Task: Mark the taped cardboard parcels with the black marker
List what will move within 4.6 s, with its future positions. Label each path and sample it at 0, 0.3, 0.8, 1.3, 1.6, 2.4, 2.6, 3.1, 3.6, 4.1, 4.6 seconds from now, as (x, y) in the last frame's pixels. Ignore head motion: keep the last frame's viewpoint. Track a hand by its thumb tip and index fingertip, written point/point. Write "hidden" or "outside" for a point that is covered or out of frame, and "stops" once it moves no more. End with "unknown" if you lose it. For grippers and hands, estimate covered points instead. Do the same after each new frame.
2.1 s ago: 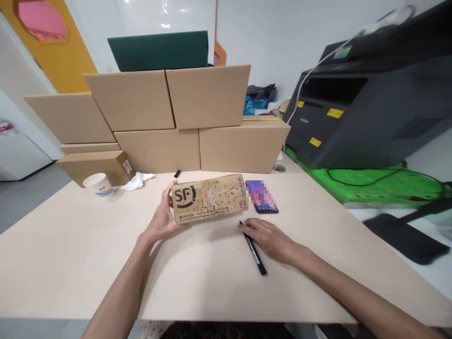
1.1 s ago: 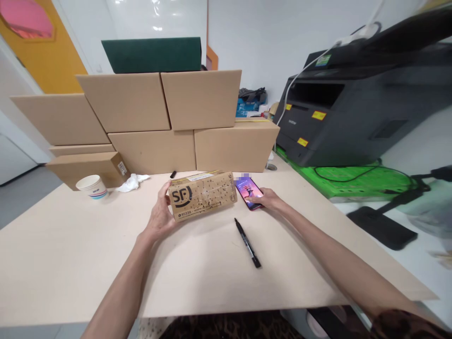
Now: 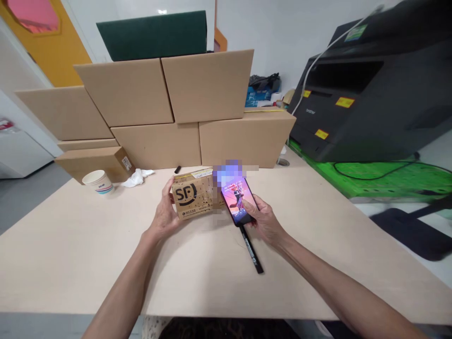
small SF cardboard parcel with yellow tape: (201, 193) (202, 195) (212, 193) stops
smartphone with red edge: (238, 196) (249, 192) (258, 189) (239, 213) (226, 225) (237, 252) (237, 254) (229, 240) (213, 224) (206, 219) (239, 224)
left hand: (193, 213)/(172, 178) (191, 214)/(173, 180) (184, 197)/(184, 186) (209, 193)/(252, 200) (196, 202)/(243, 213) (212, 222)/(254, 233) (210, 223)/(255, 234) (201, 216)/(244, 221) (185, 208)/(228, 204) (175, 204)/(214, 194) (203, 199)/(246, 198)
right hand: (241, 200)/(240, 203) (252, 197)/(249, 200) (260, 195)/(256, 200) (245, 217)/(235, 220) (258, 226)/(246, 204) (245, 243)/(238, 213) (242, 242)/(239, 217) (247, 234)/(244, 209) (245, 242)/(240, 220) (241, 233)/(237, 243) (261, 255)/(256, 259)

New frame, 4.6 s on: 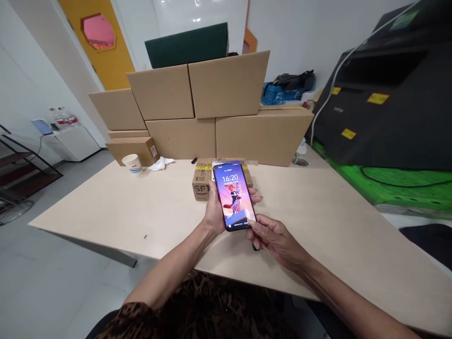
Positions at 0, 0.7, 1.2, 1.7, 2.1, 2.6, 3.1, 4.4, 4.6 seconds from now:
small SF cardboard parcel with yellow tape: (212, 177) (212, 177) (212, 177) (212, 177) (212, 177) (212, 177) (212, 177) (211, 172) (208, 167)
smartphone with red edge: (234, 196) (284, 193) (277, 198) stops
left hand: (211, 180)/(249, 183) (233, 187)/(241, 185) (242, 197)/(252, 201) (256, 194)/(267, 205) (255, 193)/(266, 204) (256, 193)/(266, 202) (213, 181)/(199, 167) (184, 169)/(192, 166) (176, 169)/(179, 162)
right hand: (250, 223)/(249, 232) (297, 216)/(297, 224) (282, 208)/(289, 217) (285, 217)/(285, 216) (290, 223)/(291, 218) (290, 224)/(291, 220) (269, 211)/(268, 199) unknown

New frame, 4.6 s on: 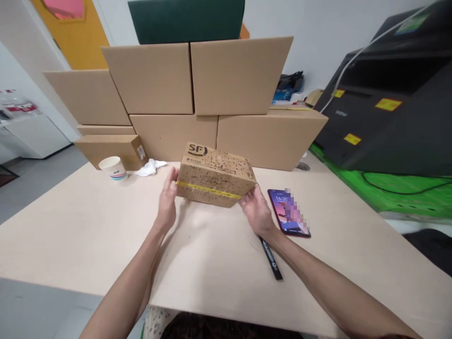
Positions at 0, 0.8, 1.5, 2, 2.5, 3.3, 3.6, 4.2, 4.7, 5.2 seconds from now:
small SF cardboard parcel with yellow tape: (215, 176) (211, 172) (211, 172) (208, 177) (206, 182) (214, 171) (218, 167) (212, 181) (225, 185) (212, 188)
left hand: (175, 180)/(176, 168) (194, 188)/(190, 179) (204, 193)/(196, 179) (178, 193)/(168, 168) (183, 183)/(186, 173) (181, 191)/(180, 169) (189, 196)/(186, 173) (176, 190)/(176, 173) unknown
right hand: (255, 183)/(242, 178) (242, 193)/(245, 184) (234, 187)/(232, 172) (246, 174)/(241, 157) (227, 180)/(222, 170) (251, 163)/(240, 158) (251, 163)/(239, 157) (239, 174)/(233, 163) (255, 163)/(243, 158) (249, 168)/(239, 156)

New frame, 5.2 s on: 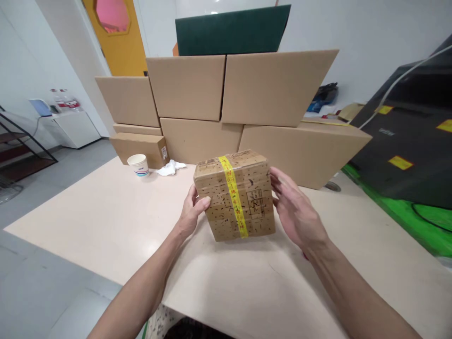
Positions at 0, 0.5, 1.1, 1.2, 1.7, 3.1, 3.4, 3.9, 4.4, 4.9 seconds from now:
small SF cardboard parcel with yellow tape: (235, 196) (235, 191) (240, 186) (241, 178) (241, 181) (231, 193) (238, 194) (249, 201) (263, 205) (260, 198)
left hand: (207, 198)/(207, 180) (201, 184)/(209, 184) (192, 183)/(207, 178) (193, 184)/(209, 179) (206, 192)/(217, 190) (207, 193)/(205, 173) (226, 217)/(222, 187) (233, 231)/(241, 211) (242, 249)/(254, 241) (237, 230)/(235, 194)
right hand: (279, 181)/(266, 167) (255, 189)/(252, 177) (278, 173)/(256, 177) (281, 172)/(258, 175) (294, 172)/(273, 165) (264, 187)/(256, 175) (265, 210)/(256, 202) (271, 217)/(263, 214) (295, 224)/(278, 206) (289, 236)/(275, 204)

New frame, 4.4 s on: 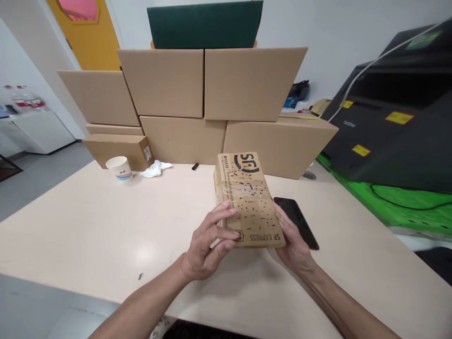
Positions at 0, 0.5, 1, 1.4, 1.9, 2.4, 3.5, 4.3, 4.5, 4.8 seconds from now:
small SF cardboard parcel with yellow tape: (249, 200) (246, 193) (241, 199) (243, 197) (251, 200) (244, 202) (245, 198) (235, 202) (227, 198) (227, 197)
left hand: (232, 245)/(242, 236) (226, 227)/(222, 192) (249, 256)/(261, 231) (249, 263)/(262, 233) (207, 202)/(214, 190) (211, 199)/(221, 191) (209, 218)/(208, 183) (222, 231)/(202, 188) (218, 228)/(191, 183) (216, 227)/(188, 182)
right hand: (279, 215)/(263, 199) (274, 227)/(260, 197) (270, 212)/(261, 201) (262, 214)/(266, 195) (276, 205)/(260, 196) (283, 198)/(259, 195) (277, 198)/(263, 200) (277, 197)/(269, 199) (281, 199)/(276, 198) (270, 209)/(263, 203)

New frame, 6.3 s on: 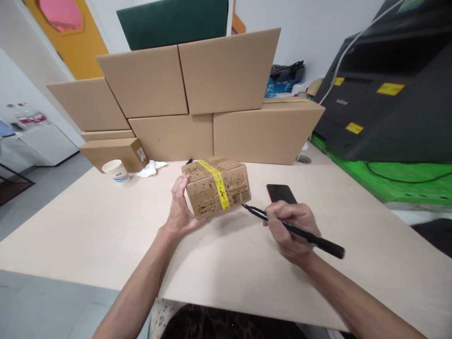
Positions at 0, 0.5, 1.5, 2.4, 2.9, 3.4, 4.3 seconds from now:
black marker: (293, 231) (278, 228) (268, 226) (267, 218) (278, 226) (275, 226) (273, 229)
right hand: (266, 215)/(270, 214) (245, 207)/(251, 207) (238, 201)/(239, 204) (238, 198)/(240, 199) (245, 201)/(247, 204) (242, 204)/(243, 207) (242, 208)/(242, 210)

